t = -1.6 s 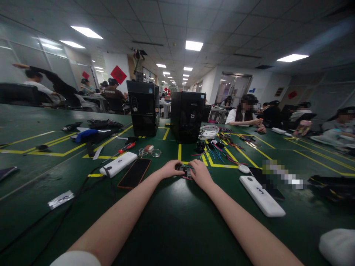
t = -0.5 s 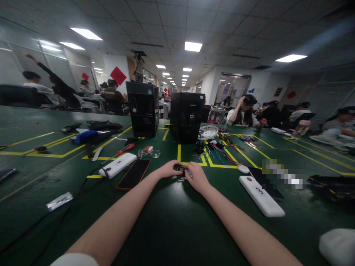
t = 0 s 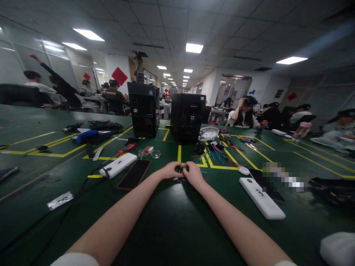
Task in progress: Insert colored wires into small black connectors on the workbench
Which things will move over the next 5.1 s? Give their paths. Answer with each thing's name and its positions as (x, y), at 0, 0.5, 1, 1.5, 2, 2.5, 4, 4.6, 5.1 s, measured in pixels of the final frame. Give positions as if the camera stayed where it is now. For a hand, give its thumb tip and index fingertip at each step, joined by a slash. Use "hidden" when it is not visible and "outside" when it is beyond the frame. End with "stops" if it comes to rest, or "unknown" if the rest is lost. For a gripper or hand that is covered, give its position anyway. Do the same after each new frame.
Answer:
small black connector: (179, 169) (181, 169) (180, 169) (182, 168) (189, 170) (221, 168) (223, 169) stops
left hand: (185, 177)/(184, 170) (184, 175)/(184, 168) (183, 173)/(184, 167) (184, 174)/(184, 162) (184, 173)/(185, 158) (184, 172)/(186, 166) (184, 172)/(186, 170) stops
right hand: (185, 169)/(184, 169) (188, 166)/(186, 166) (186, 181)/(184, 179) (188, 172)/(186, 171) (192, 173)/(192, 168) (223, 168)/(227, 167) (226, 166)/(223, 164) (231, 162)/(229, 163) (232, 168)/(229, 168)

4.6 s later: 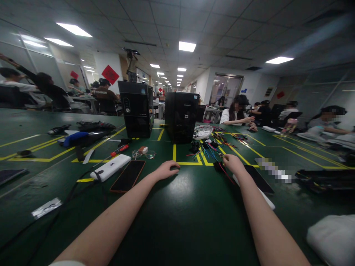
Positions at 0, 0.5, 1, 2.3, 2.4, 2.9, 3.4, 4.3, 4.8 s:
small black connector: (218, 167) (218, 167) (218, 167) (218, 167) (217, 167) (179, 170) (174, 171) (178, 172) (178, 172)
red wire: (227, 175) (228, 175) (227, 176) hidden hidden hidden (199, 170) hidden hidden
blue wire: hidden hidden hidden hidden hidden hidden (203, 176) (191, 177) (191, 178)
right hand: (224, 159)/(222, 160) (226, 165)/(223, 165) (223, 167)/(224, 172) (224, 166)/(221, 166) (221, 165)/(221, 167) (185, 171)/(181, 168) (180, 171)/(177, 171) (200, 161)/(198, 160) (201, 163)/(201, 164)

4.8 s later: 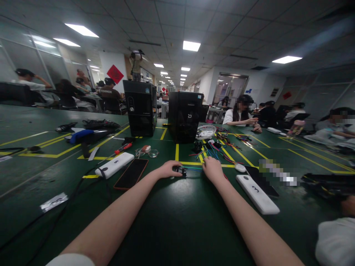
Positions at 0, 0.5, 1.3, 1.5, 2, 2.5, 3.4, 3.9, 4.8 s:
blue wire: (193, 177) (205, 178) (225, 179) (225, 179) (225, 179) (225, 179) hidden hidden hidden
green wire: (194, 168) (193, 169) (191, 171) (193, 172) (198, 174) (203, 175) hidden hidden hidden
right hand: (204, 163)/(204, 163) (187, 170)/(185, 171) (195, 164)/(195, 162) (186, 169)/(183, 169) (187, 168)/(184, 168) (182, 168)/(182, 168) (215, 170)/(213, 169) (224, 172)/(222, 171) (183, 174)/(186, 170)

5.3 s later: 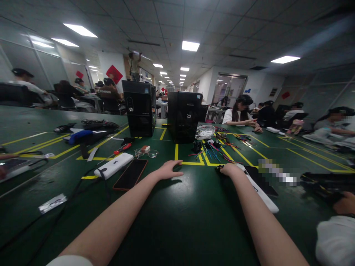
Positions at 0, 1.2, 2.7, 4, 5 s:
left hand: (183, 174)/(183, 161) (182, 173)/(183, 168) stops
right hand: (219, 170)/(224, 171) (231, 165)/(228, 165) (231, 163)/(229, 163) (228, 167)/(227, 170) (230, 167)/(227, 167)

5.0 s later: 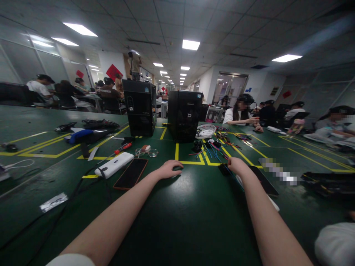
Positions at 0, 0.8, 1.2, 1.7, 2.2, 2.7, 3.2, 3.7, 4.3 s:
small black connector: (224, 169) (219, 169) (218, 169) (218, 169) (216, 168) (188, 172) (179, 170) stops
right hand: (230, 167)/(228, 167) (225, 166)/(223, 166) (225, 165)/(223, 166) (225, 166)/(222, 166) (222, 165)/(220, 165) (195, 167)/(192, 169) (185, 173)/(181, 168) stops

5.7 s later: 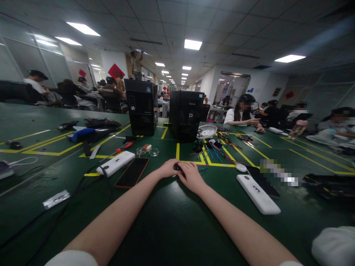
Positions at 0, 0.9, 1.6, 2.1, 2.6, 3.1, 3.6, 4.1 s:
blue wire: hidden hidden hidden hidden hidden (203, 174) (207, 176) (207, 182)
left hand: (182, 173)/(182, 166) (183, 174)/(182, 166) (182, 172)/(183, 164) (182, 173)/(183, 165) (182, 173)/(183, 166) (180, 170)/(181, 162) (180, 166)/(180, 161) (182, 170)/(182, 165)
right hand: (180, 174)/(177, 166) (187, 165)/(185, 166) (188, 167)/(186, 164) (189, 167)/(187, 167) (190, 165)/(187, 165) (182, 177)/(179, 176) (185, 171)/(184, 172) (183, 171)/(181, 167)

